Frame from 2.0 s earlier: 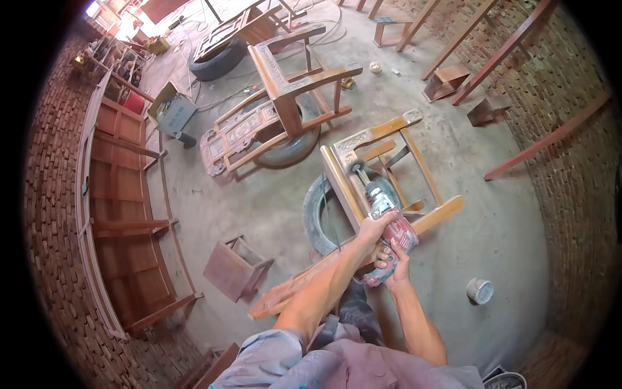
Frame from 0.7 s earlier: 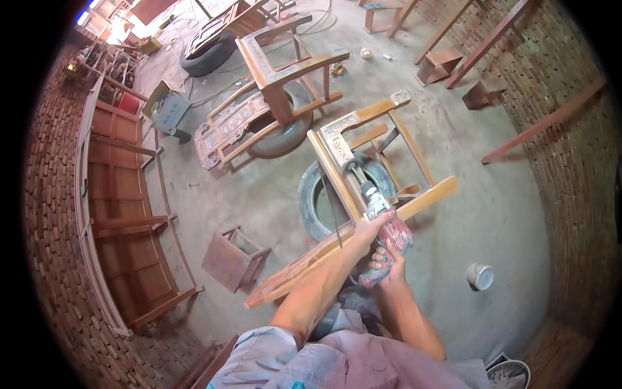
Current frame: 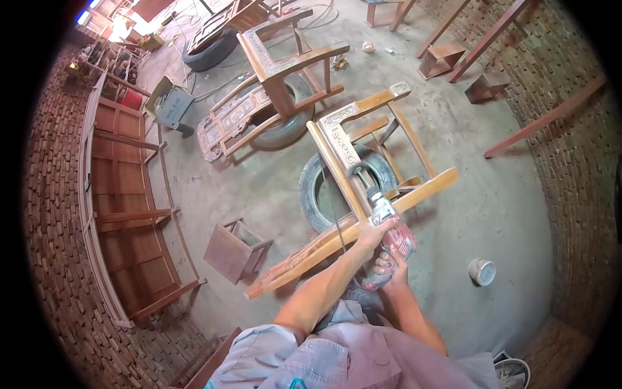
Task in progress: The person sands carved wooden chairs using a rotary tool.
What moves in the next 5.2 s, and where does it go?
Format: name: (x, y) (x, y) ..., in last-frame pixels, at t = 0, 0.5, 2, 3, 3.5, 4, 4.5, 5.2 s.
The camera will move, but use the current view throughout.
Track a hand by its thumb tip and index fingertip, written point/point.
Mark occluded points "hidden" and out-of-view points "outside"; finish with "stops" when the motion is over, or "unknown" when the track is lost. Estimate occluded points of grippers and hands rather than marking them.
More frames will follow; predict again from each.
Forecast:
red power drill with sanding wheel: (392, 229) (395, 235) (375, 263) (368, 270) (370, 271) (369, 271) (369, 267) (360, 287)
left hand: (394, 221)/(392, 220) (396, 228)/(395, 227) (379, 257)/(377, 256) (372, 264)/(372, 262) (372, 265)/(372, 262) (372, 264)/(371, 260) (372, 262)/(371, 259) (362, 281)/(361, 282)
right hand: (394, 246)/(388, 245) (396, 252)/(390, 252) (365, 279)/(358, 278) (355, 283)/(351, 282) (358, 284)/(351, 282) (357, 283)/(351, 281) (356, 281)/(349, 281) (340, 299)/(335, 299)

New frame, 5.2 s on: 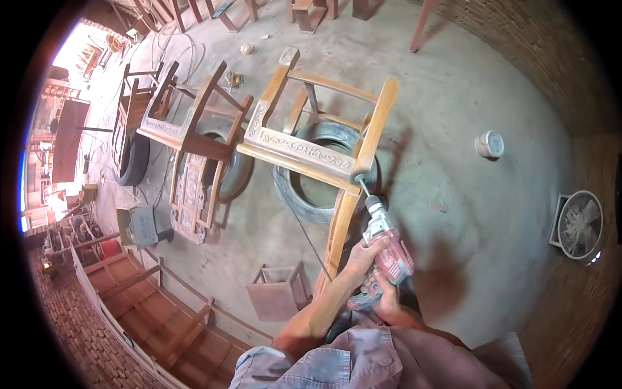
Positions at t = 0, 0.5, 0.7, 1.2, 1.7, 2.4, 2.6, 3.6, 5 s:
red power drill with sanding wheel: (388, 247) (379, 236) (383, 242) (360, 234) (367, 232) (387, 224) (373, 234) (328, 291) (317, 227)
left hand: (384, 240)/(386, 242) (380, 228)/(379, 226) (387, 234)/(383, 230) (366, 225)/(360, 226) (366, 225)/(361, 223) (369, 377)/(370, 376) (373, 383)/(375, 381) (261, 376)/(265, 374) (212, 292)/(214, 293)
right hand: (379, 271)/(375, 274) (374, 257)/(369, 262) (377, 259)/(372, 268) (352, 253)/(346, 259) (356, 255)/(350, 256) (389, 245)/(379, 230) (379, 257)/(367, 239) (323, 305)/(324, 285) (317, 260)/(339, 234)

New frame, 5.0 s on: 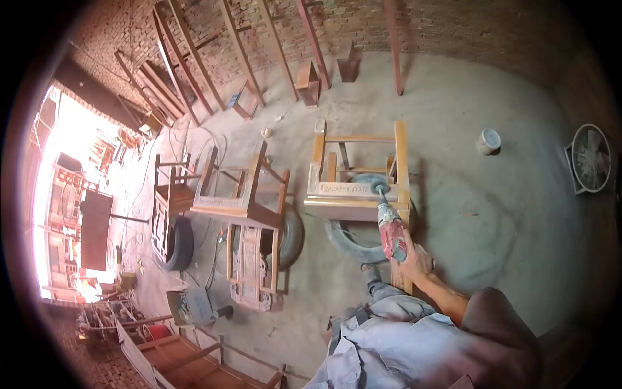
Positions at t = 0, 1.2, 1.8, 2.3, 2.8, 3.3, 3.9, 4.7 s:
red power drill with sanding wheel: (391, 231) (378, 236) (366, 226) (374, 230) (375, 228) (375, 226) (404, 219) (398, 230)
left hand: (303, 331)/(304, 333) (273, 289)/(273, 292) (369, 217)/(376, 225) (377, 228)/(383, 231) (380, 229)/(386, 231) (381, 225)/(387, 227) (376, 230)/(377, 233) (383, 229)/(386, 234)
right hand: (397, 259)/(408, 230) (388, 269)/(386, 237) (366, 257)/(375, 228) (382, 266)/(385, 234) (387, 267)/(386, 233) (384, 262)/(392, 227) (407, 245)/(392, 234) (397, 253)/(388, 242)

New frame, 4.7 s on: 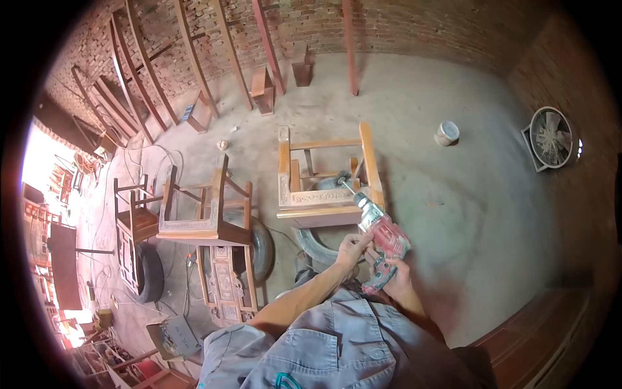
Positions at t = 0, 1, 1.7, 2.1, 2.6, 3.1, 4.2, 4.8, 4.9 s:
red power drill with sanding wheel: (384, 233) (386, 235) (370, 238) (363, 239) (349, 238) (355, 242) (325, 245) (313, 246) (309, 246)
left hand: (369, 235)/(371, 239) (389, 224)/(388, 227) (373, 230)/(371, 237) (368, 229)/(366, 238) (353, 228)/(352, 237) (360, 233)/(357, 242) (326, 234)/(327, 242) (313, 239)/(314, 243) (309, 237)/(311, 242)
right hand: (389, 256)/(377, 247) (384, 250)/(383, 254) (365, 249)/(362, 252) (362, 251)/(354, 251) (349, 250)/(341, 250) (352, 255)/(345, 253) (320, 258)/(313, 259) (311, 260)/(303, 260) (308, 262)/(299, 262)

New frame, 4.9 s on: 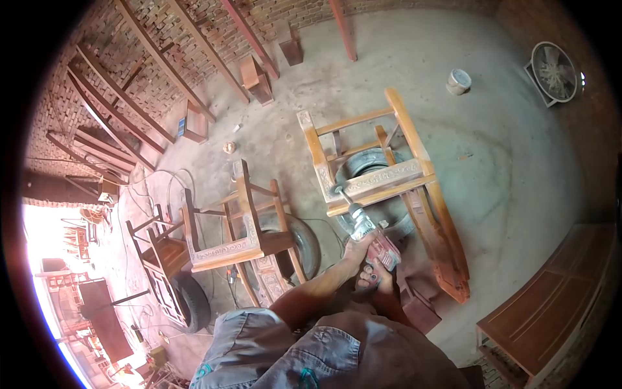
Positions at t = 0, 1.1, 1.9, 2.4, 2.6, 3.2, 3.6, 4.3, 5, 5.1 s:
red power drill with sanding wheel: (375, 241) (396, 239) (445, 221) (455, 225) (456, 225) (454, 226) (439, 221) (390, 229) (365, 240) (363, 235)
left hand: (374, 232)/(374, 235) (398, 230)/(394, 234) (447, 213)/(438, 216) (459, 214)/(450, 221) (459, 217)/(450, 218) (458, 207)/(462, 219) (444, 202)/(448, 217) (378, 211)/(383, 215) (358, 220)/(362, 223) (355, 217)/(358, 221)
right hand: (379, 259)/(370, 262) (397, 258)/(389, 264) (448, 237)/(442, 241) (458, 238)/(451, 239) (461, 240)/(453, 244) (446, 250)/(468, 232) (431, 248)/(453, 226) (400, 250)/(398, 253) (365, 263)/(365, 266) (362, 257)/(362, 261)

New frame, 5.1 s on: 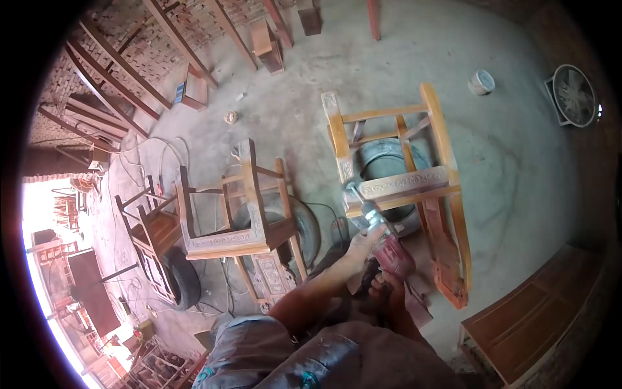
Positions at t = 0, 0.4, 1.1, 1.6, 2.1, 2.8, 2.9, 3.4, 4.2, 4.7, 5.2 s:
red power drill with sanding wheel: (388, 248) (382, 227) (380, 226) (386, 237) (393, 248) (385, 196) (381, 175) (359, 129) (359, 137) (355, 136) (352, 131)
left hand: (382, 228)/(382, 229) (377, 209)/(379, 210) (375, 205)/(379, 207) (377, 219)/(386, 221) (384, 232)/(391, 231) (378, 183)/(382, 185) (378, 164)/(381, 168) (362, 120)/(364, 127) (363, 134)/(364, 142) (359, 136)/(360, 143) (357, 124)/(359, 129)
right hand: (386, 272)/(385, 276) (383, 254)/(382, 256) (380, 253)/(378, 252) (387, 266)/(386, 270) (395, 277)/(393, 277) (394, 228)/(393, 230) (387, 204)/(388, 206) (364, 151)/(363, 154) (363, 163)/(359, 168) (358, 168)/(357, 170) (359, 157)/(358, 163)

